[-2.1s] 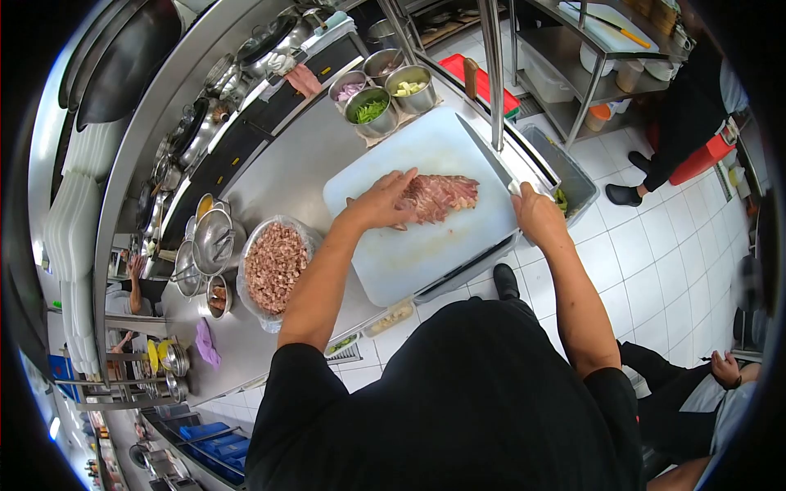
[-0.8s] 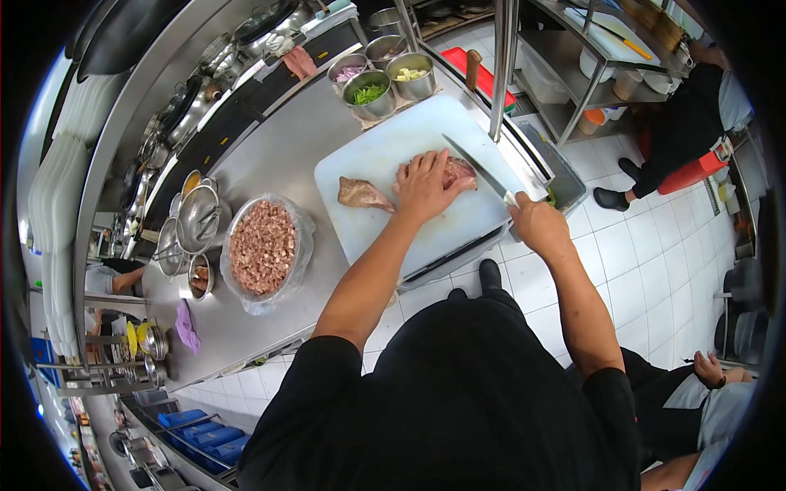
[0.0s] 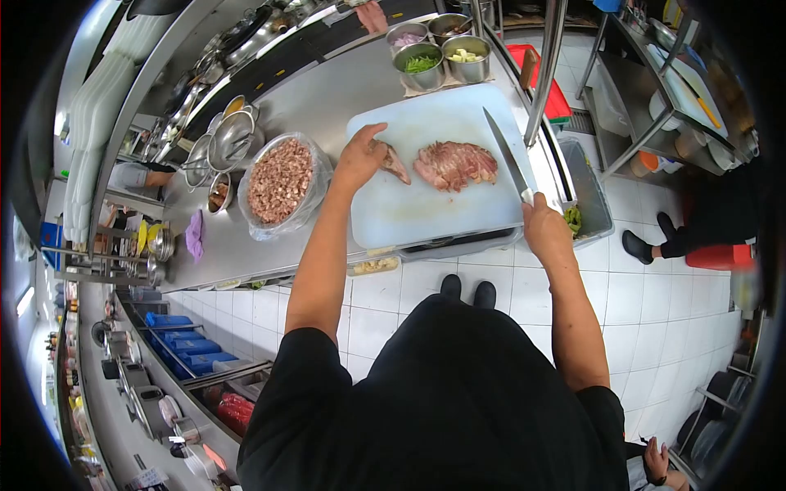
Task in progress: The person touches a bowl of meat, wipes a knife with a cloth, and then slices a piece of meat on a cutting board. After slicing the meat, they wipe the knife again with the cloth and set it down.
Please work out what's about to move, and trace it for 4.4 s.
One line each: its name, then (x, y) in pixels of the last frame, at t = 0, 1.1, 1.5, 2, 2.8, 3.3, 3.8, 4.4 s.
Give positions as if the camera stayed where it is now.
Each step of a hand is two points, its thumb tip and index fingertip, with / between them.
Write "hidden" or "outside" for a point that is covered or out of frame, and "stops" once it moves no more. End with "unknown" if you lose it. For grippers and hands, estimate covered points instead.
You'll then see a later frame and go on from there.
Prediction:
long kitchen knife: (515, 169) (460, 176) (474, 188) (426, 187) (406, 171) (414, 178) (420, 174) (416, 187)
chunk of cooked meat: (388, 160) (375, 183) (372, 178) (355, 179) (345, 179) stops
left hand: (387, 150)/(385, 125) (420, 173)/(419, 160) (414, 160)/(418, 146) (394, 185)/(387, 162) (397, 180)/(391, 163) (398, 179)/(391, 162) (397, 179)/(391, 163) (392, 177)/(387, 163)
right hand: (525, 207)/(536, 208) (472, 211)/(487, 214) (482, 223)/(497, 229) (443, 215)/(457, 211) (425, 197)/(437, 187) (430, 202)/(444, 192) (434, 202)/(448, 190) (434, 213)/(448, 206)

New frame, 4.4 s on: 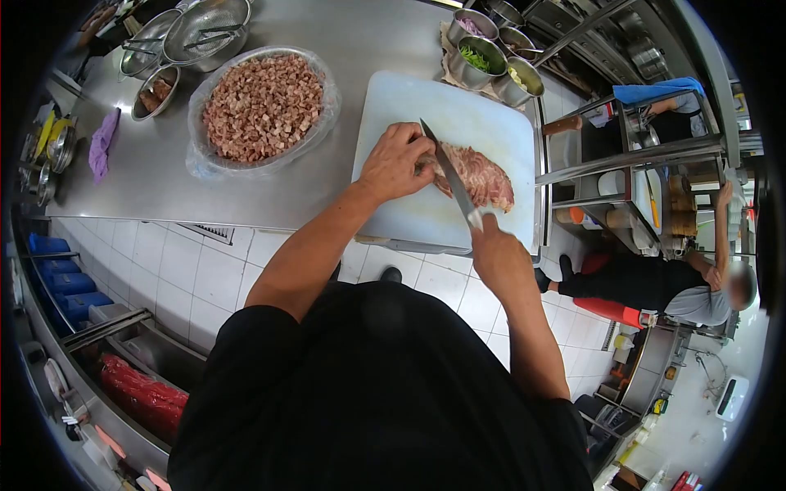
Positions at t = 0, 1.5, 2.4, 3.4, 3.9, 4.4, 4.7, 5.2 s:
long kitchen knife: (462, 196) (457, 189) (449, 159) (440, 164) (451, 177) (453, 184) (436, 162) (438, 157)
left hand: (426, 168)/(429, 150) (422, 164)/(425, 148) (421, 163)/(424, 147) (422, 161)/(422, 147) (416, 159)/(420, 143) stops
right hand: (477, 234)/(488, 230) (470, 222)/(480, 216) (463, 192)/(472, 183) (452, 196)/(459, 193) (470, 214)/(480, 205) (470, 215)/(480, 207) (449, 197)/(458, 188) (458, 192)/(468, 186)

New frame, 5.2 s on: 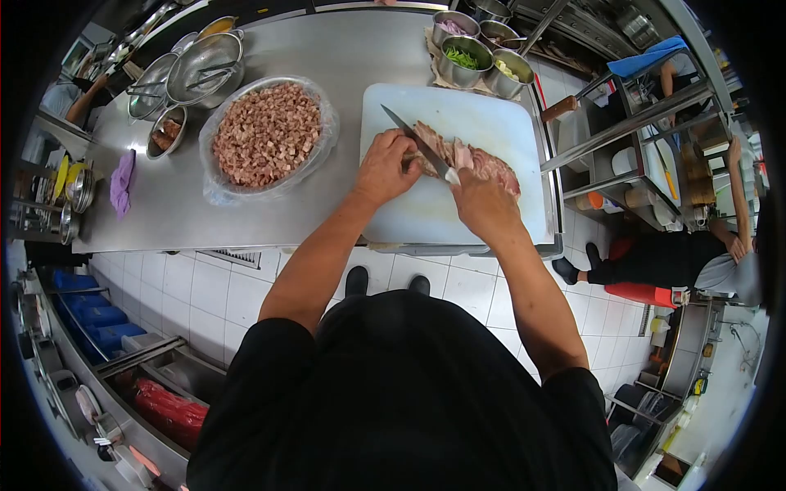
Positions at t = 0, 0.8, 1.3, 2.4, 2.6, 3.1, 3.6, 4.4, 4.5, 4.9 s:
long kitchen knife: (435, 158) (428, 159) (423, 168) (497, 232) (495, 229) (495, 230) (492, 233) (492, 235) stops
left hand: (413, 164)/(411, 147) (414, 160)/(412, 145) (405, 143)/(405, 129) (415, 125)/(437, 107) (421, 130)/(441, 109) (417, 151)/(438, 134) (425, 150)/(439, 144) (419, 156)/(434, 156) (423, 161)/(438, 159) (420, 163)/(432, 159)
right hand: (458, 189)/(469, 182) (446, 193)/(456, 183) (437, 211)/(448, 199) (506, 273)/(509, 276) (503, 271)/(507, 276) (502, 273)/(506, 278) (499, 273)/(504, 277) (502, 277)/(509, 277) stops

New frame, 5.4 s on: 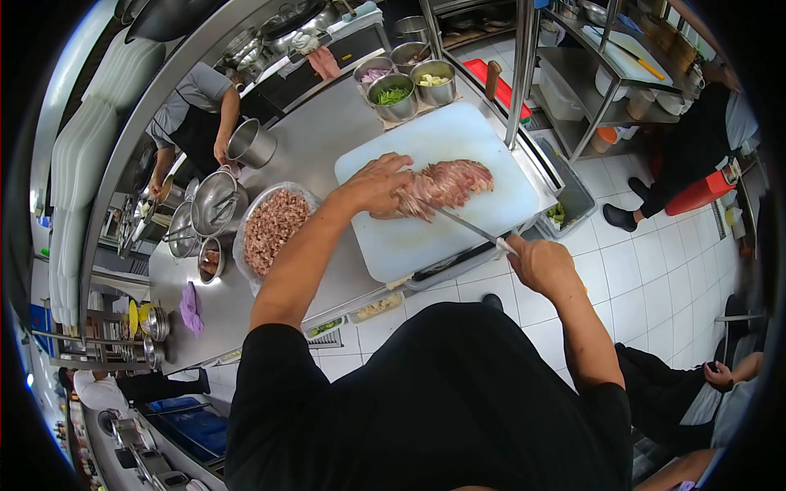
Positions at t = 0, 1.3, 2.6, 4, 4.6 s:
long kitchen knife: (484, 233) (514, 236) (501, 237) (433, 232) (423, 225)
left hand: (394, 197)/(406, 188) (396, 193)/(410, 175) (417, 183)/(416, 153) (372, 217)/(365, 206) (393, 228)/(382, 212)
right hand: (511, 256)/(516, 247) (538, 270)/(544, 264) (526, 270)/(534, 263) (465, 255)/(470, 242) (451, 248)/(455, 233)

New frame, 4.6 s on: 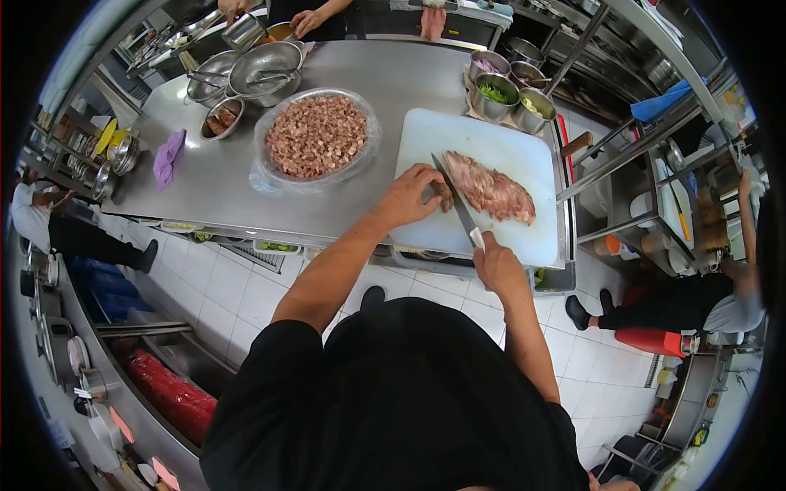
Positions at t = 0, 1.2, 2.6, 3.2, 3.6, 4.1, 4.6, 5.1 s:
long kitchen knife: (465, 216) (460, 201) (444, 190) (461, 199) (457, 199) (443, 184) (457, 197) (452, 195)
right hand: (478, 250)/(487, 240) (475, 229)/(484, 226) (459, 221)/(469, 215) (479, 225)/(489, 222) (475, 221)/(484, 218) (457, 214)/(467, 211) (475, 224)/(487, 217) (470, 221)/(480, 216)

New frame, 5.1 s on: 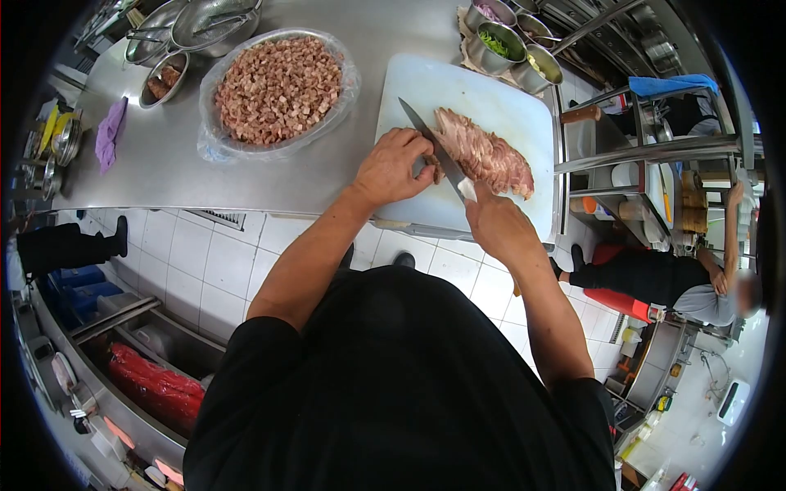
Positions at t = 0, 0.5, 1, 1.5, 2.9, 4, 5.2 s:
long kitchen knife: (450, 168) (433, 156) (510, 151) (555, 204) (550, 208) stops
pile of meat slices: (486, 153) (486, 153) (486, 153) (493, 161) (500, 167) stops
left hand: (428, 169)/(426, 151) (427, 168)/(424, 153) (438, 177)/(442, 136) (445, 164)/(458, 123) (490, 161)/(495, 143) (446, 154)/(427, 124) (445, 153)/(430, 130)
right hand: (472, 203)/(481, 194) (448, 195)/(460, 191) (515, 197)/(524, 192) (549, 239)/(553, 243) (543, 241)/(545, 240) (542, 240)/(543, 237) (542, 244)/(547, 242)

